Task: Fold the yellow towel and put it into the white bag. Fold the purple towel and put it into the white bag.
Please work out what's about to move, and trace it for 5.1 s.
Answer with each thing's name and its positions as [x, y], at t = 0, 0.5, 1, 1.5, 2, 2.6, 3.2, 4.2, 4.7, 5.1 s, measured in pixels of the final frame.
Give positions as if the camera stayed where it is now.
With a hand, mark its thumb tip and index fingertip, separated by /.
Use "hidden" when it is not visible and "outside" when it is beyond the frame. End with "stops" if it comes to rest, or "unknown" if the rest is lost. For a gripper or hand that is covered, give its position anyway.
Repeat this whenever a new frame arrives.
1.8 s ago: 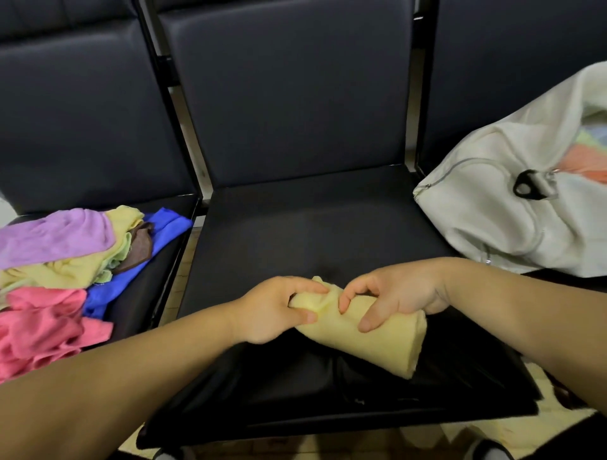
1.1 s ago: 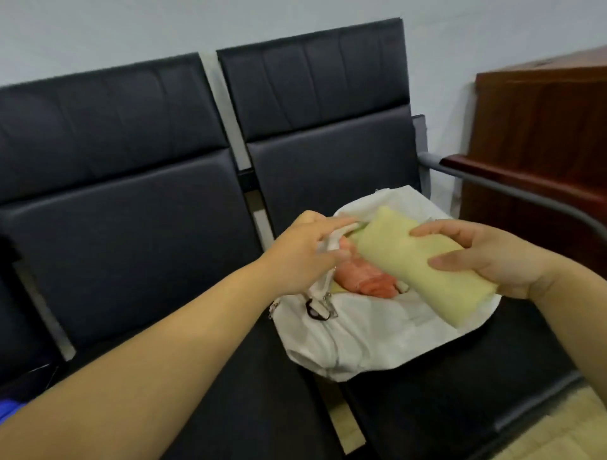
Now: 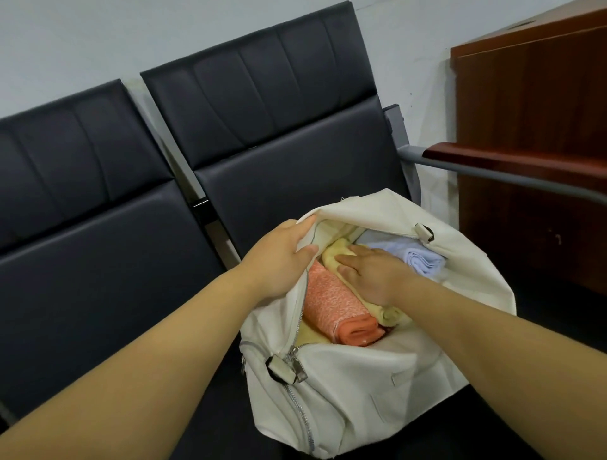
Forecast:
plain yellow towel: [360, 283] [359, 266] stops
white zippered bag: [372, 322] [355, 296] stops
left hand: [314, 241]/[315, 209] [212, 379]/[207, 321] outside outside outside outside outside outside outside outside
right hand: [343, 266]/[337, 255] [272, 361]/[281, 322] outside outside outside [103, 429]/[89, 427] outside outside outside outside

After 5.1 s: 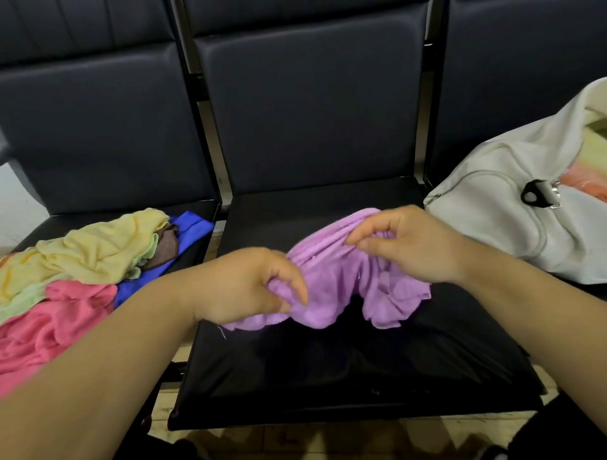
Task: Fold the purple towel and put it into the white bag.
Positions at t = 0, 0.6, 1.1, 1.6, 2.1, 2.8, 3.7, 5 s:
purple towel: [334, 273] [341, 285] [344, 256] [379, 217] [297, 185] [328, 155] [329, 223] [334, 329]
left hand: [290, 306]/[308, 304] [300, 314]/[315, 302] [311, 192]/[329, 180] outside [244, 86]/[270, 55] [234, 89]/[257, 67] [261, 276]/[289, 255] [261, 272]/[275, 270]
right hand: [360, 242]/[346, 245] [364, 278]/[353, 271] [379, 247]/[361, 249] [461, 77]/[496, 10] outside [389, 56]/[368, 57] [386, 259]/[365, 252] [380, 272]/[374, 260]

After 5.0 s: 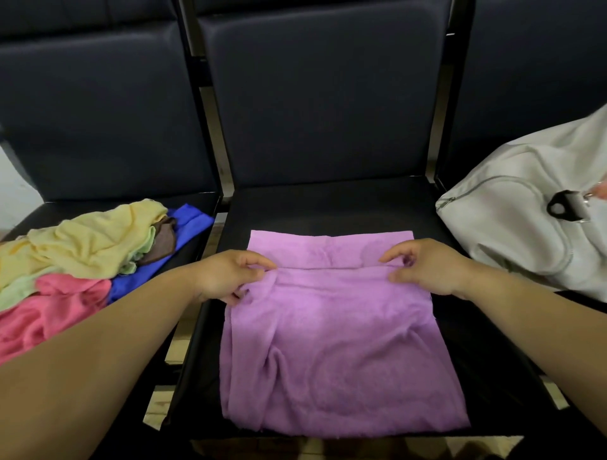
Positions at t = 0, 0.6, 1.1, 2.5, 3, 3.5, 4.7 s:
purple towel: [337, 337] [336, 334] [337, 319] [336, 318] [335, 325] [332, 324] [324, 291]
left hand: [262, 273]/[277, 271] [250, 257]/[252, 257] [259, 233]/[262, 232] [251, 240]/[251, 240] [244, 242]/[250, 241] [216, 221]/[223, 219] [211, 339]/[215, 330]
right hand: [387, 278]/[382, 265] [405, 247]/[402, 243] [409, 234]/[403, 233] [404, 243]/[397, 248] [400, 248]/[394, 248] [413, 230]/[411, 228] [430, 315]/[428, 309]

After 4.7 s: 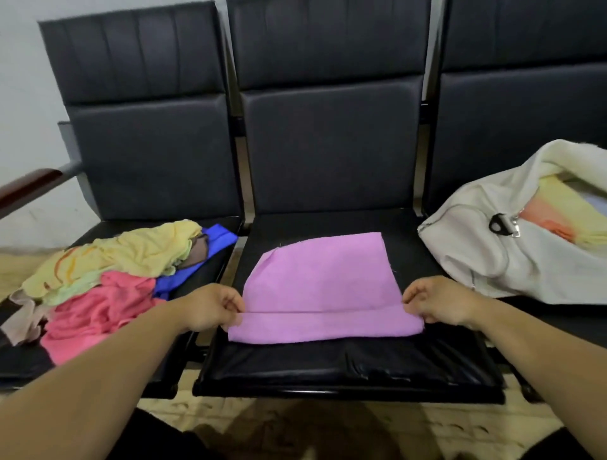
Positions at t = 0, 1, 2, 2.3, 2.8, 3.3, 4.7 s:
purple towel: [324, 289] [325, 295] [327, 286] [327, 283] [327, 276] [328, 280] [336, 257]
left hand: [234, 323]/[238, 316] [273, 251]/[276, 250] [265, 234]/[266, 227] [256, 232]/[261, 226] [265, 299]/[274, 285] [255, 309]/[267, 301] [290, 241]/[293, 229]
right hand: [408, 311]/[407, 307] [366, 251]/[368, 232] [367, 245]/[369, 231] [367, 247]/[370, 231] [375, 302]/[367, 291] [393, 325]/[386, 309] [385, 238]/[379, 230]

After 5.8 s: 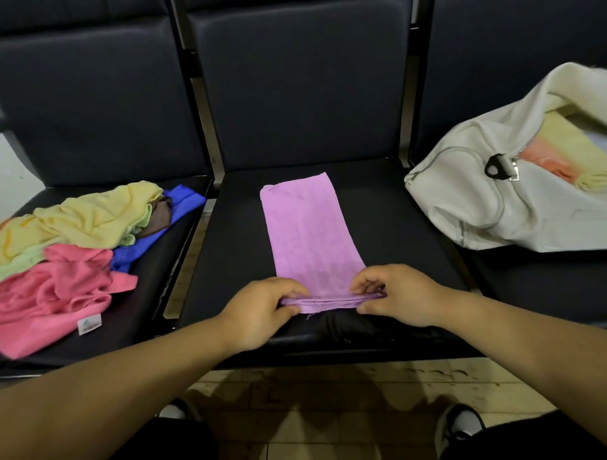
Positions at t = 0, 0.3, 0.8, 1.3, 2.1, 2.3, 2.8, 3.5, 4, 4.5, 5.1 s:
purple towel: [311, 245] [304, 257] [297, 249] [295, 239] [301, 267] [305, 270] [307, 263] [303, 256] [308, 265] [398, 215] outside
left hand: [297, 308]/[308, 297] [283, 306]/[290, 290] [260, 227]/[265, 221] [254, 204]/[254, 199] [276, 288]/[286, 266] [273, 272]/[282, 252] [278, 279]/[278, 240] [271, 247]/[266, 241] [281, 264]/[288, 257] [360, 225]/[365, 197] outside
right hand: [357, 311]/[351, 293] [354, 311]/[347, 301] [334, 225]/[332, 213] [329, 200]/[332, 195] [330, 284]/[322, 269] [333, 268]/[325, 262] [340, 267]/[332, 249] [330, 250]/[327, 239] [311, 277]/[298, 266] [390, 226]/[376, 204] outside

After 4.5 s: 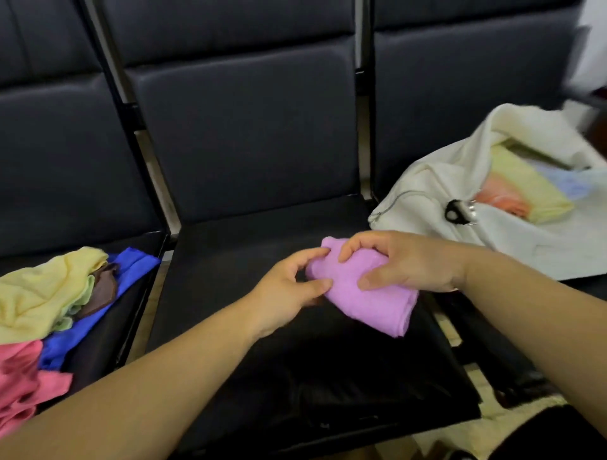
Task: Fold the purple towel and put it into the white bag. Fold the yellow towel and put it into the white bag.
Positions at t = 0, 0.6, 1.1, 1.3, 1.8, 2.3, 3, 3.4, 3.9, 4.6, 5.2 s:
purple towel: [365, 287] outside [567, 157] [557, 159] [553, 142] [539, 156] [550, 164] stops
yellow towel with orange stripes: [46, 294] [46, 294] [46, 294] [46, 294] [46, 294] [46, 294] [46, 294] [46, 294] outside outside [297, 320]
white zippered bag: [503, 194] [503, 194] [475, 216] [472, 216] [466, 216] [454, 224] [477, 212] stops
left hand: [329, 284]/[331, 251] [566, 141]/[595, 106] [519, 126]/[517, 136] [519, 116]/[527, 112] [529, 107]/[542, 88] [531, 130]/[545, 119] [341, 219]/[334, 178] [67, 313]/[51, 269] outside outside [251, 273]/[255, 255]
right hand: [360, 288]/[342, 265] outside [565, 172]/[568, 142] [562, 171]/[550, 147] [565, 155]/[558, 150] [531, 162]/[525, 153] [418, 200]/[427, 161] [169, 288]/[173, 254] [25, 316]/[37, 277] [28, 246]/[16, 232] [325, 237]/[332, 215]

